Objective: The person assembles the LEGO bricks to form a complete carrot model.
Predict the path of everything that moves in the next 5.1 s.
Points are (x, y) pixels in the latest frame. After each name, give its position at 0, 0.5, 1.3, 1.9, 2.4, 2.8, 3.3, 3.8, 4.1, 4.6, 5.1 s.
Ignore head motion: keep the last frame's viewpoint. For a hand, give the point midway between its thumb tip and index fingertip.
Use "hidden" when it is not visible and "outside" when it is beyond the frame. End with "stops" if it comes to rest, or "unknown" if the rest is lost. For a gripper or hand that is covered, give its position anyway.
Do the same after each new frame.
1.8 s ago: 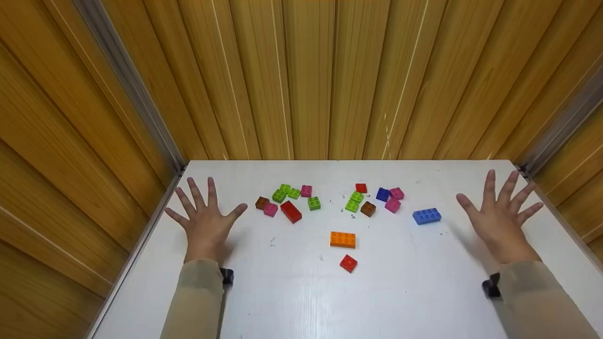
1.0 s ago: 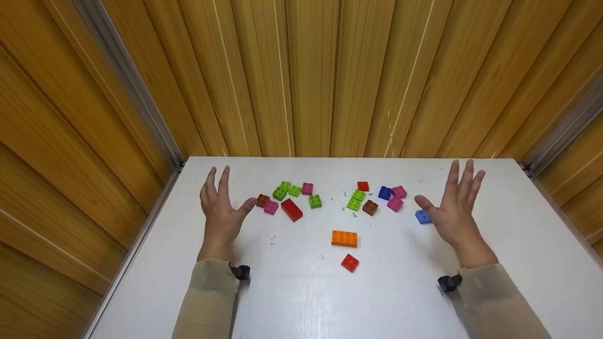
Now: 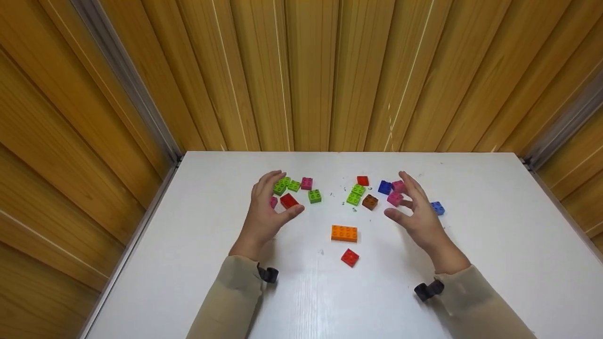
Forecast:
left hand: (301, 191) (319, 201) (336, 223) (341, 235) (340, 235) (340, 235) (340, 235) (340, 235) (343, 239) (345, 246) (347, 248)
right hand: (396, 192) (376, 213) (357, 258) (358, 263) (359, 258) (359, 256) (360, 255) (361, 254) (362, 256) (361, 252) (362, 245)

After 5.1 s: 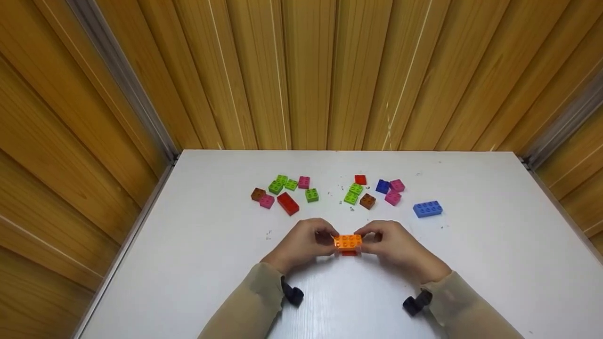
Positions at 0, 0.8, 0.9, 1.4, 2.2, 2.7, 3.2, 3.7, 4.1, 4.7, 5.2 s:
left hand: (344, 247) (346, 249) (347, 249) (347, 250) (348, 250) (348, 250) (347, 247) (323, 218) (299, 207) stops

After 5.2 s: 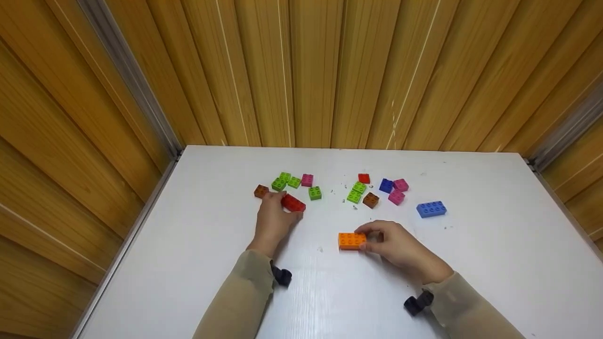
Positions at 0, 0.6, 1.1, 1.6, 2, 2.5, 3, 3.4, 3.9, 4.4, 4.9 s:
red 2x4 LEGO brick: (293, 203) (300, 208) (310, 208) (326, 217) (335, 225) (341, 234) stops
left hand: (299, 207) (302, 211) (312, 213) (328, 223) (338, 231) (344, 239) (345, 240) (345, 241) (344, 242) (347, 240) (350, 240)

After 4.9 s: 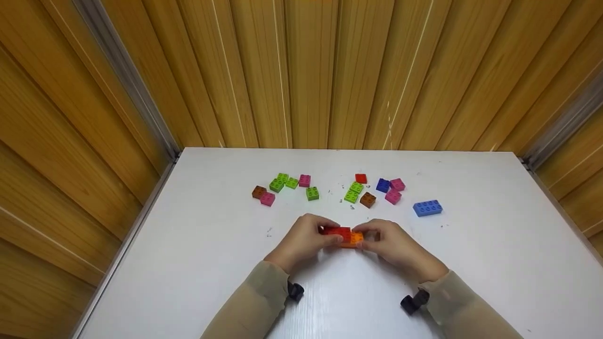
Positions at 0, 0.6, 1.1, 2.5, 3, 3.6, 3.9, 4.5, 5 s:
light blue 2x4 LEGO brick: (428, 208) (428, 208) (428, 208) (413, 204) (394, 210) (377, 221) (370, 227) (365, 233) (364, 231)
right hand: (358, 241) (403, 195) (442, 192) (418, 208) (400, 214) (384, 226) (378, 233) (371, 237) (363, 235)

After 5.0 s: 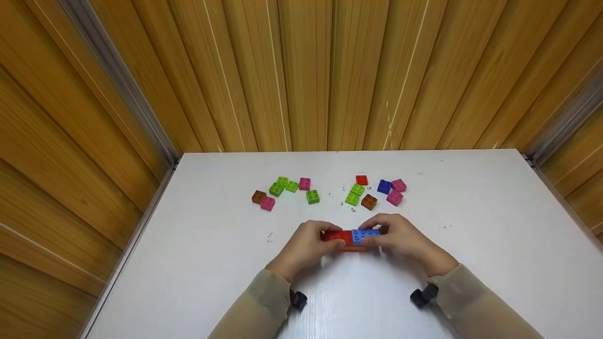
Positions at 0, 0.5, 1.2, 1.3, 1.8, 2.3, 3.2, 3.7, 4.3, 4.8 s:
pink square LEGO brick: (268, 203) (268, 203) (268, 203) (268, 203) (268, 203) (268, 203) (268, 203) (267, 203) (268, 205) (280, 200)
left hand: (350, 241) (350, 241) (350, 241) (350, 241) (349, 240) (348, 238) (277, 202) (273, 207) (272, 208) (286, 204)

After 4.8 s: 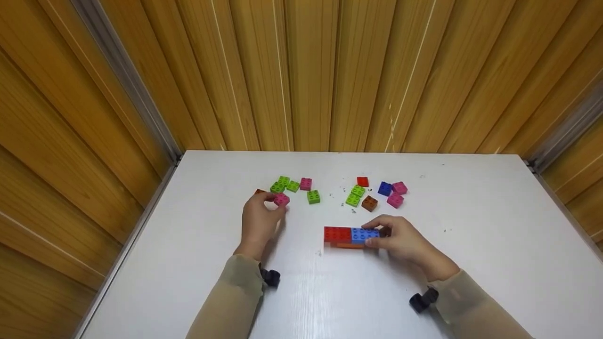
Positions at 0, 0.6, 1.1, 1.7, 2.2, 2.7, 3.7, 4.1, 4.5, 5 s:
pink square LEGO brick: (281, 200) (313, 208) (327, 220) (331, 228) stops
left hand: (287, 204) (316, 213) (330, 223) (338, 230) stops
right hand: (369, 238) (368, 237) (368, 236) (368, 236) (368, 236) (368, 236) (372, 232) (403, 190) (407, 194) (400, 202)

